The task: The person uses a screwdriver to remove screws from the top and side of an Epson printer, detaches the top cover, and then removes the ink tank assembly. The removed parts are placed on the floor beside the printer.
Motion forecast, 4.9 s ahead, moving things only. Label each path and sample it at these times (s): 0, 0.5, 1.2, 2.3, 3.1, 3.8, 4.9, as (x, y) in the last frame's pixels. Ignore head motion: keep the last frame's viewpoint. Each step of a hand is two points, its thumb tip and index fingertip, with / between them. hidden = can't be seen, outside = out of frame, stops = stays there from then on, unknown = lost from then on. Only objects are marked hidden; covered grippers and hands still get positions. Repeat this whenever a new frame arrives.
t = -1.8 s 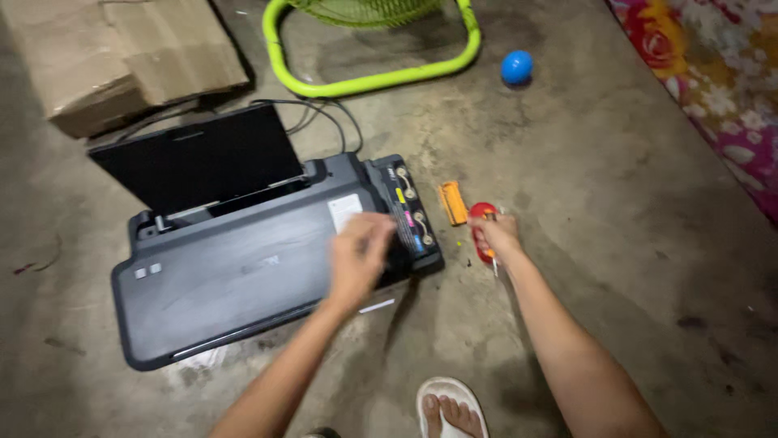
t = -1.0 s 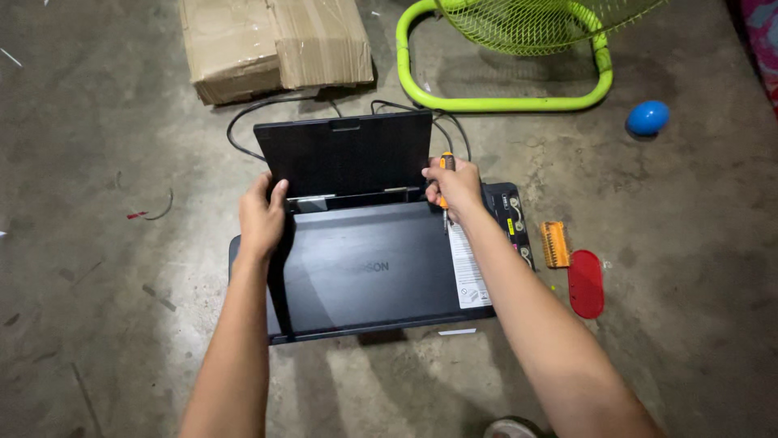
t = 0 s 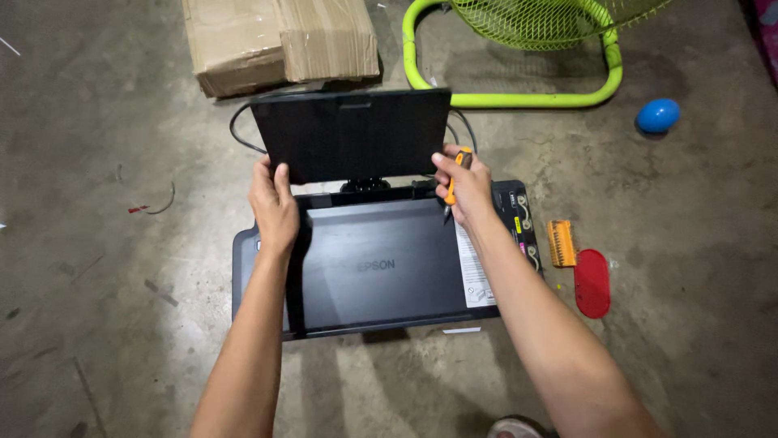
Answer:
orange and black screwdriver: (456, 183) (528, 158) (607, 230) (598, 231) (566, 262) (558, 279) (571, 222)
black printer paper support cover: (353, 135) (409, 88) (613, 145) (588, 165) stops
dark grey Epson printer: (382, 262) (382, 262) (382, 262) (382, 262) (382, 262) (386, 265) (406, 248)
left hand: (280, 162)/(278, 154) (318, 108)/(326, 98) (378, 138)/(386, 134) (384, 180)/(383, 171) (446, 324)/(441, 280) (428, 342)/(452, 297) (539, 275)/(535, 248)
right hand: (436, 156)/(442, 147) (508, 127)/(510, 122) (630, 193)/(637, 199) (616, 208)/(614, 214) (587, 249)/(563, 258) (577, 266)/(557, 274) (572, 231)/(572, 216)

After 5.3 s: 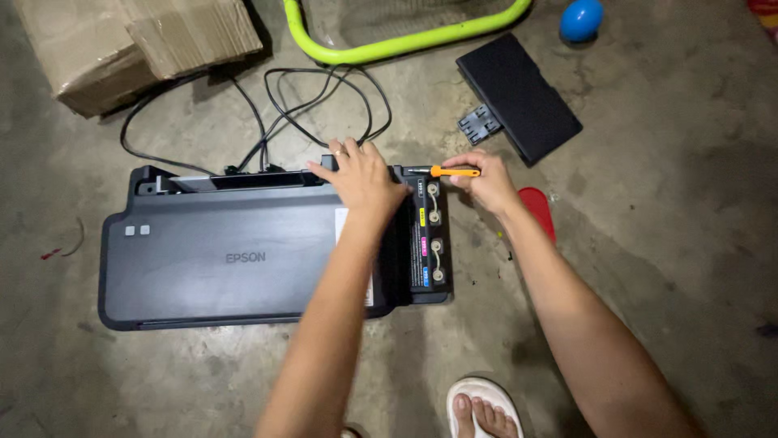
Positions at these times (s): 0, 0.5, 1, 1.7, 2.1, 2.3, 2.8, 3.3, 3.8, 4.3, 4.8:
left hand: (408, 190)/(364, 148) (396, 180)/(393, 148) (389, 180)/(391, 168) (390, 182)/(391, 170) (390, 184)/(392, 169) (391, 183)/(390, 169) stops
right hand: (453, 182)/(446, 166) (445, 170)/(438, 162) (449, 162)/(442, 167) (447, 157)/(441, 166) (443, 162)/(437, 168) (442, 172)/(437, 164) (437, 164)/(443, 171) (440, 159)/(440, 152) (465, 139)/(461, 151) (464, 154)/(456, 157) (457, 163)/(454, 144)

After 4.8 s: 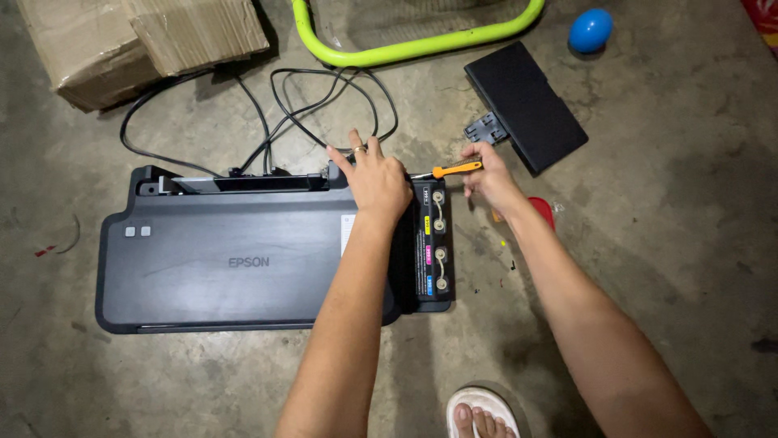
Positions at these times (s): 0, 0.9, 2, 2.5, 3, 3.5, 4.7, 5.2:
orange and black screwdriver: (450, 170) (445, 176) (455, 172) (487, 203) (495, 253) (550, 282) (483, 308) (457, 329)
left hand: (397, 184)/(393, 176) (399, 188)/(394, 176) (411, 168)/(405, 165) (404, 173)/(405, 162) (453, 205)/(457, 200) (482, 267)/(498, 247) (433, 341)/(435, 326) (431, 328)/(437, 329)
right hand: (465, 170)/(463, 152) (463, 165)/(458, 156) (462, 173)/(467, 158) (494, 178)/(494, 169) (468, 201)/(463, 208) (520, 239)/(517, 237) (509, 291)/(502, 289) (487, 311)/(478, 312)

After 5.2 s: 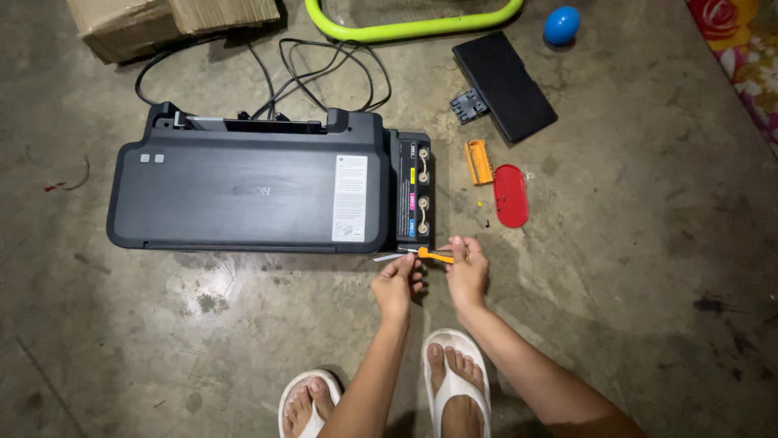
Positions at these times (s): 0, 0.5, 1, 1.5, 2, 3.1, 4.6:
right hand: (457, 239)/(450, 242) (455, 239)/(446, 245) (457, 238)/(448, 246) (456, 238)/(445, 245) (437, 246)/(437, 247) (438, 241)/(436, 249) (433, 248)/(435, 245)

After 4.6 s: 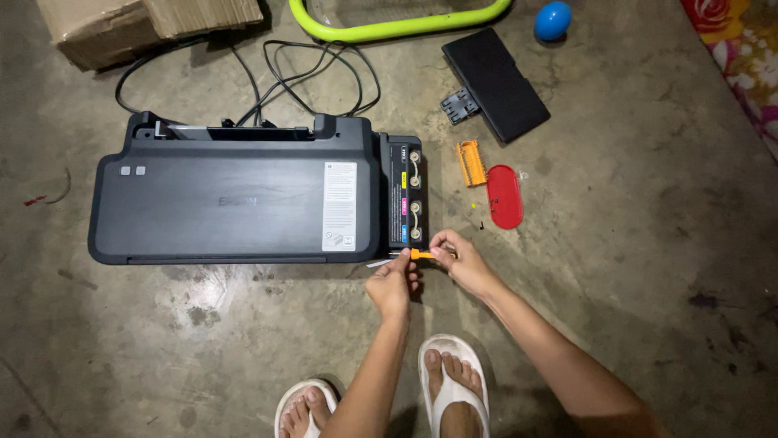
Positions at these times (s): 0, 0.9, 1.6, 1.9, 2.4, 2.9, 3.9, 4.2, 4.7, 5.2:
left hand: (405, 251)/(407, 261) (429, 248)/(432, 258) (425, 250)/(429, 261) (423, 249)/(428, 260) (424, 249)/(429, 260) (426, 249)/(429, 259) (426, 250)/(430, 259) (414, 252)/(416, 263) (394, 251)/(399, 263) (393, 252)/(399, 257)
right hand: (431, 250)/(433, 248) (450, 234)/(450, 262) (446, 245)/(440, 240) (443, 247)/(438, 241) (445, 245)/(443, 230) (446, 239)/(440, 247) (451, 240)/(441, 251) (447, 247)/(440, 247) (445, 256)/(443, 245) (448, 256)/(449, 242)

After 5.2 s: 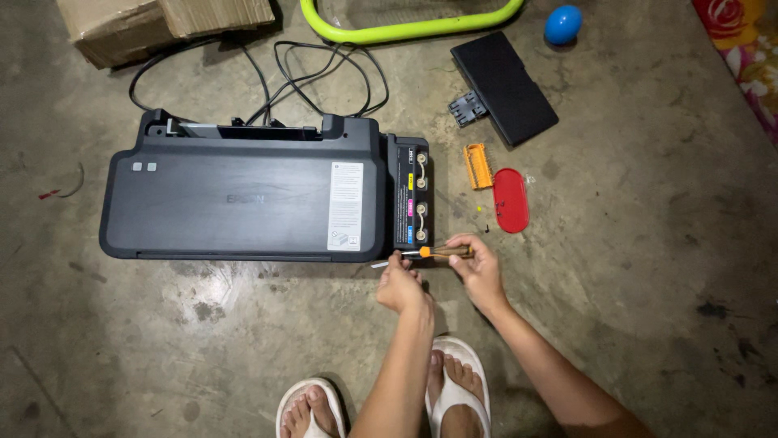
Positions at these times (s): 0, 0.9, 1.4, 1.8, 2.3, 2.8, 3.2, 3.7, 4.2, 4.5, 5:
orange and black screwdriver: (439, 252) (489, 245) (494, 242) (526, 227) (520, 232) (451, 241) (429, 238) (431, 234) (443, 227) (434, 232) (432, 208)
left hand: (395, 253)/(402, 258) (469, 226)/(458, 226) (469, 233)/(464, 234) (463, 235)/(463, 227) (425, 242)/(423, 233) (411, 261)/(415, 244) (404, 263)/(413, 245) (404, 265)/(413, 246) (413, 256)/(412, 246) stops
right hand: (451, 258)/(452, 243) (472, 224)/(470, 227) (474, 229)/(477, 234) (505, 213)/(512, 218) (499, 211)/(504, 213) (430, 226)/(432, 226) (421, 236)/(421, 231) (424, 232)/(424, 224) (425, 231)/(427, 227) (422, 234)/(425, 228) (419, 210)/(425, 204)

